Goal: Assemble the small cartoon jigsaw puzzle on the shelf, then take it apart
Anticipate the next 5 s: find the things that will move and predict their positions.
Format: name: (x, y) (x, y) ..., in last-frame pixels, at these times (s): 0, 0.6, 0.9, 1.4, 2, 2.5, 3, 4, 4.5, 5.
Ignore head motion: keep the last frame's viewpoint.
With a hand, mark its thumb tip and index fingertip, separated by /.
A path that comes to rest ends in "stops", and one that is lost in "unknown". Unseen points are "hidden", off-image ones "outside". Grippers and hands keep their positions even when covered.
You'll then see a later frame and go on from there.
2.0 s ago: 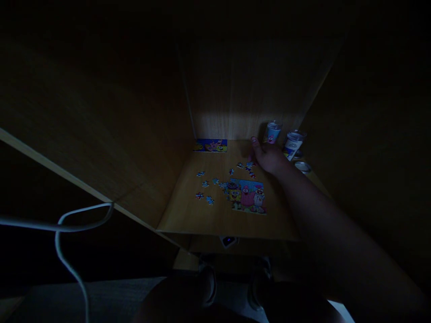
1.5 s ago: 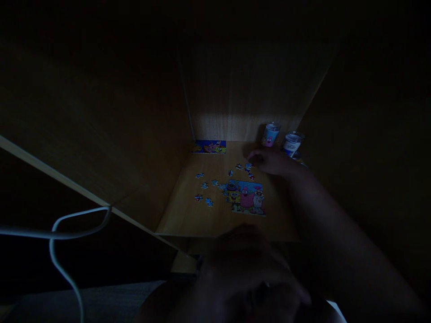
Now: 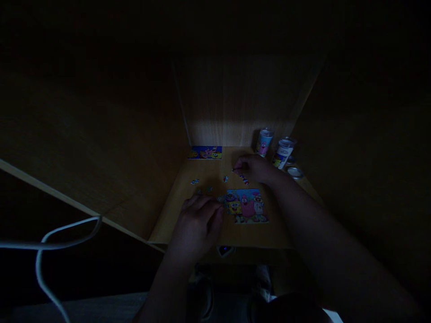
small blue patterned jigsaw piece: (193, 204) (193, 204) (193, 204) (193, 204) (193, 204) (193, 204) (203, 206) (222, 210) (224, 213) (227, 218)
left hand: (220, 210)/(223, 212) (221, 212)/(223, 214) (220, 212)/(223, 215) (223, 216)/(224, 222) (211, 229)/(210, 249) (212, 227)/(208, 249) (207, 201)/(206, 196) (221, 216)/(220, 210) (222, 218)/(222, 214) (225, 224)/(225, 219)

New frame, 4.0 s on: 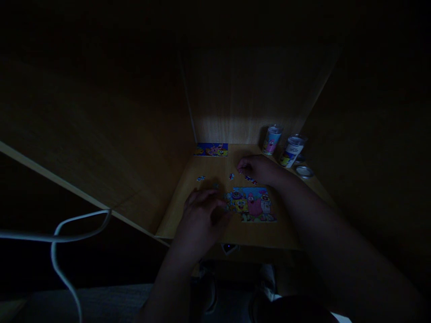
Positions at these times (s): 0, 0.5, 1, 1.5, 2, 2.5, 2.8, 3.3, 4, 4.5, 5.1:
small blue patterned jigsaw piece: (227, 207) (229, 210) (232, 216) (234, 216) (236, 216) (235, 215) (233, 215) (231, 212) (232, 211) (233, 212) (234, 218)
left hand: (227, 213)/(226, 208) (227, 216)/(228, 212) (230, 222)/(230, 217) (231, 221)/(231, 216) (234, 222)/(235, 218) (232, 220)/(232, 218) (231, 219)/(231, 215) (230, 217)/(230, 214) (230, 216)/(230, 213) (231, 217)/(231, 214) (233, 221)/(232, 219)

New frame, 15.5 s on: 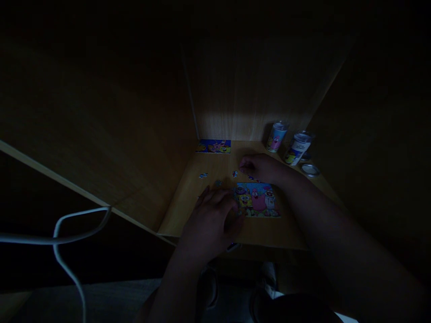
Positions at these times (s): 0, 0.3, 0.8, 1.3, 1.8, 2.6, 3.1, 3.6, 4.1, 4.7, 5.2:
small blue, white and yellow jigsaw piece: (242, 168) (242, 168) (242, 168) (242, 168) (242, 168) (242, 170) (243, 168) (249, 163) (251, 158) (251, 165) (251, 165)
left hand: (239, 218)/(238, 217) (239, 217)/(237, 216) (239, 217)/(237, 216) (239, 218)/(237, 216) (239, 217)/(237, 216) (239, 217)/(237, 215) (229, 205)/(234, 207) (204, 207)/(215, 187) (201, 205)/(210, 182) (208, 196)/(215, 187) (212, 195)/(217, 191)
right hand: (242, 170)/(241, 170) (242, 169)/(241, 171) (242, 169)/(241, 170) (242, 169)/(241, 170) (242, 170)/(241, 170) (241, 165)/(240, 168) (242, 165)/(240, 167) (253, 162)/(246, 163) (258, 159)/(253, 157) (253, 162)/(247, 161) (256, 161)/(256, 162)

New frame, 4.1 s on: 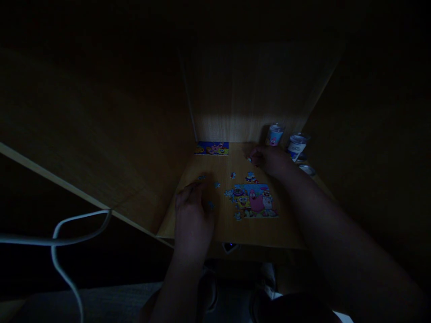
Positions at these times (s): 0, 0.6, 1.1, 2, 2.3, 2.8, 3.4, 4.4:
small blue, white and yellow jigsaw piece: (249, 160) (249, 167) (249, 166) (249, 166) (248, 165) (237, 171) (237, 189) (235, 190)
small blue patterned jigsaw piece: (237, 216) (237, 216) (237, 216) (237, 216) (237, 215) (238, 215) (237, 213) (219, 204)
left hand: (200, 206)/(209, 184) (206, 198)/(213, 189) (211, 197)/(215, 192) (209, 199)/(217, 196) (227, 217)/(238, 222) (230, 216)/(238, 214) (237, 218)/(235, 215) (218, 208)/(219, 206)
right hand: (256, 160)/(251, 159) (250, 163)/(244, 163) (253, 162)/(254, 163) (254, 165)/(257, 166) (248, 161)/(250, 163) (239, 172)/(238, 170) (241, 196)/(240, 193) (241, 197)/(238, 195)

